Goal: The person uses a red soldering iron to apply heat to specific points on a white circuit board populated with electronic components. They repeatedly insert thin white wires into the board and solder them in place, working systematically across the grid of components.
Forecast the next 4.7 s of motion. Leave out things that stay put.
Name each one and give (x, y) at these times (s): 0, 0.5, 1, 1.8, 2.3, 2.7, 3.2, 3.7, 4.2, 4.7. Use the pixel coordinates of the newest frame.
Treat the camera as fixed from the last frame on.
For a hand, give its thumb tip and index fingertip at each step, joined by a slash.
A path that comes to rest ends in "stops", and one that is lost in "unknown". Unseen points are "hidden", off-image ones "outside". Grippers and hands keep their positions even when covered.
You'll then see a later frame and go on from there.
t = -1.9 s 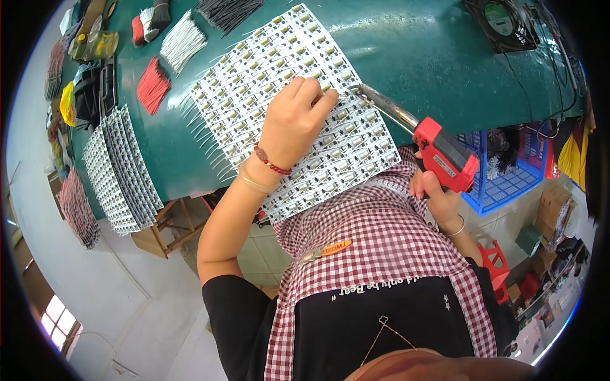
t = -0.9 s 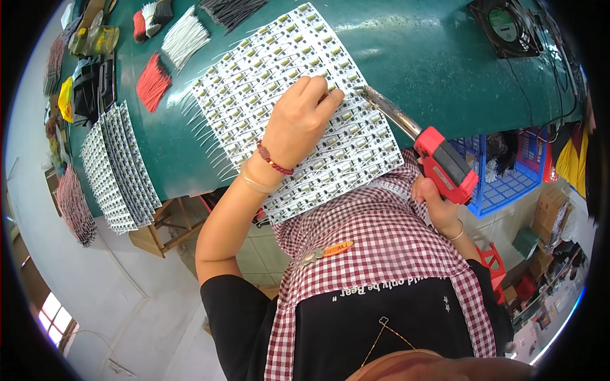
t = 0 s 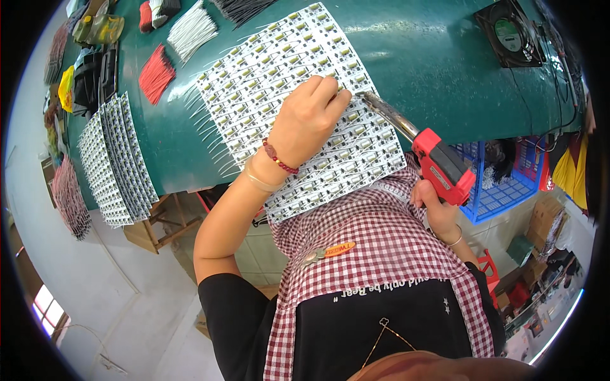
red soldering gun: (433, 156) (444, 150) (436, 140) (432, 146) (446, 124) (452, 125) (433, 138) (425, 147) (430, 148) (432, 133)
left hand: (332, 108)/(343, 97) (331, 104)/(345, 97) (330, 108)/(339, 94) (333, 104)/(345, 93) (325, 109)/(336, 99) (321, 82)/(324, 79) (323, 91)/(336, 83) stops
right hand: (418, 185)/(415, 183) (432, 178)/(427, 154) (426, 168)/(420, 151) (421, 172)/(419, 158) (434, 148)/(429, 132) (443, 150)/(431, 131) (425, 166)/(418, 148) (413, 177)/(411, 173) (417, 176)/(414, 172) (423, 160)/(418, 144)

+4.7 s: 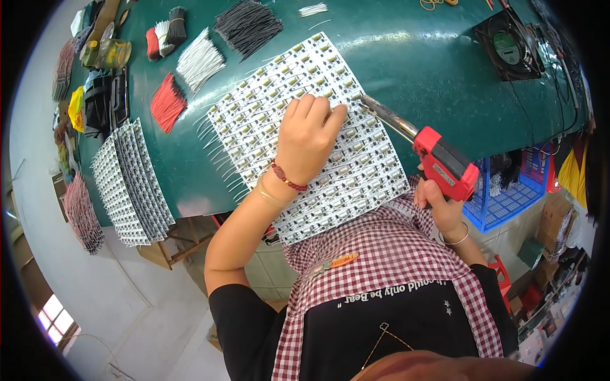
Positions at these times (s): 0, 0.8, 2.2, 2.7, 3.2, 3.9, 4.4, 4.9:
red soldering gun: (434, 153) (427, 155) (430, 150) (434, 155) (430, 155) (447, 154) (442, 142) (436, 135)
white circuit board panel: (308, 138) (308, 138) (308, 138) (308, 138) (308, 138) (307, 139) (301, 145) (299, 152)
left hand: (330, 118)/(342, 110) (333, 122)/(344, 109) (323, 111)/(337, 103) (324, 111)/(336, 103) (327, 111)/(338, 103) (325, 108)/(330, 103) (315, 118)/(318, 111) (328, 117)/(336, 105)
right hand: (425, 181)/(420, 164) (419, 182)/(416, 168) (420, 178)/(417, 163) (421, 182)/(418, 163) (418, 183)/(417, 163) (443, 175)/(422, 154) (448, 162)/(421, 148) (437, 161)/(421, 144)

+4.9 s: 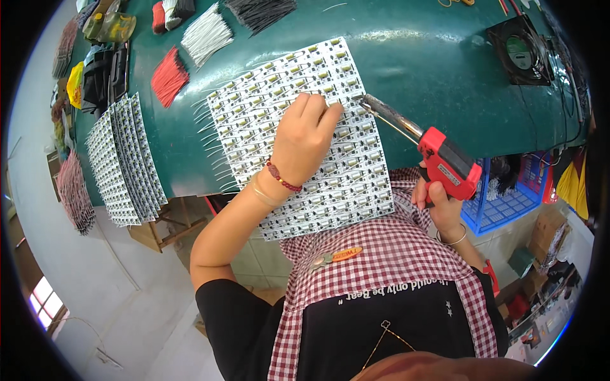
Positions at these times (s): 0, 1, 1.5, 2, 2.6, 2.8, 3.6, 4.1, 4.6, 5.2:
red soldering gun: (438, 154) (417, 171) (424, 174) (422, 170) (417, 176) (418, 177) (426, 169) (420, 162) (417, 171) (417, 173)
left hand: (326, 119)/(336, 109) (320, 126)/(329, 121) (320, 127)/(329, 122) (317, 121)/(326, 115) (314, 121)/(325, 117) (315, 120)/(326, 117) (316, 119)/(325, 111) (315, 116)/(324, 110) (313, 120)/(323, 116) (314, 122)/(323, 117)
right hand: (434, 184)/(421, 160) (403, 199)/(402, 191) (408, 200)/(408, 174) (408, 197)/(407, 173) (400, 202)/(400, 191) (400, 206)/(399, 199) (410, 197)/(409, 170) (406, 190)/(405, 166) (400, 201)/(403, 178) (400, 201)/(403, 176)

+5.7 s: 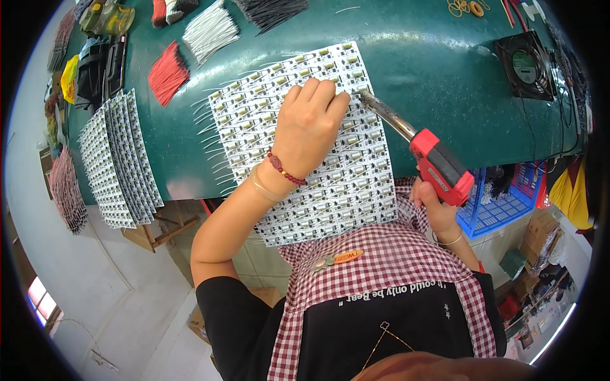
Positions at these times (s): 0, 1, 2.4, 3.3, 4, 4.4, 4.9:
red soldering gun: (431, 156) (448, 155) (435, 152) (433, 137) (428, 138) (434, 139) (444, 134)
left hand: (334, 106)/(343, 102) (336, 106)/(345, 100) (332, 93)/(342, 89) (332, 90)/(341, 84) (335, 90)/(341, 84) (331, 96)/(339, 87) (335, 89)/(341, 84)
right hand: (418, 185)/(417, 164) (433, 183)/(427, 155) (418, 181)/(419, 159) (421, 164)/(418, 150) (418, 165)/(416, 149) (421, 166)/(418, 146) (433, 160)/(427, 140)

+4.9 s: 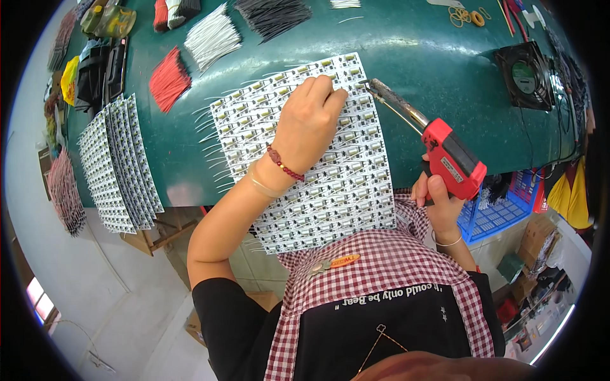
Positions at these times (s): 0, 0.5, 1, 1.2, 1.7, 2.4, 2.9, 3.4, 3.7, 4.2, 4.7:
red soldering gun: (443, 150) (470, 145) (497, 162) (502, 161) (502, 159) (445, 150) (457, 159) (438, 177) (436, 179) (450, 183) (438, 195)
small bunch of thin white wires: hidden hidden hidden hidden (349, 5) (402, 178) (419, 191) (415, 204) (411, 211) (418, 219) (408, 225)
left hand: (335, 102)/(341, 97) (316, 109)/(332, 102) (342, 15)/(338, 12) (341, 15)/(338, 13) (334, 20)/(341, 14) (390, 178)/(390, 172) (407, 190)/(408, 184) (409, 210)/(411, 203) (404, 215)/(407, 209) (411, 221)/(415, 217) (400, 226)/(402, 222)
right hand: (431, 177)/(426, 154) (463, 166)/(449, 148) (489, 181)/(475, 160) (495, 180)/(480, 159) (490, 177)/(480, 157) (414, 192)/(420, 185) (433, 195)/(436, 188) (416, 211)/(427, 189) (412, 216)/(422, 201) (428, 220)/(431, 197) (413, 231)/(418, 223)

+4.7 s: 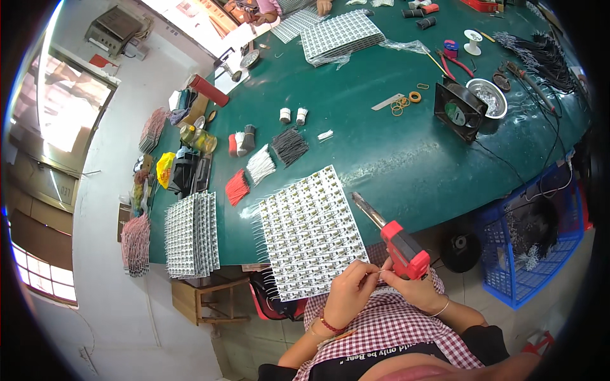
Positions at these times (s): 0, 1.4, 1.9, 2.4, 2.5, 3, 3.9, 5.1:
red soldering gun: (398, 242) (385, 239) (383, 241) (379, 243) (380, 242) (378, 243) (386, 247) (437, 171)
small bunch of thin white wires: (379, 271) (362, 271) (362, 268) (359, 273) (360, 272) (359, 273) (365, 274) (334, 221)
left hand: (376, 274)/(376, 270) (361, 273)/(360, 271) (359, 271)/(358, 269) (356, 276)/(357, 270) (358, 275)/(357, 270) (355, 277)/(354, 273) (362, 277)/(361, 273) (330, 226)/(330, 221)
right hand: (382, 274)/(385, 266) (369, 269)/(371, 257) (364, 271)/(369, 263) (363, 274)/(367, 267) (364, 274)/(368, 267) (363, 275)/(366, 269) (369, 276)/(373, 271) (441, 187)/(425, 180)

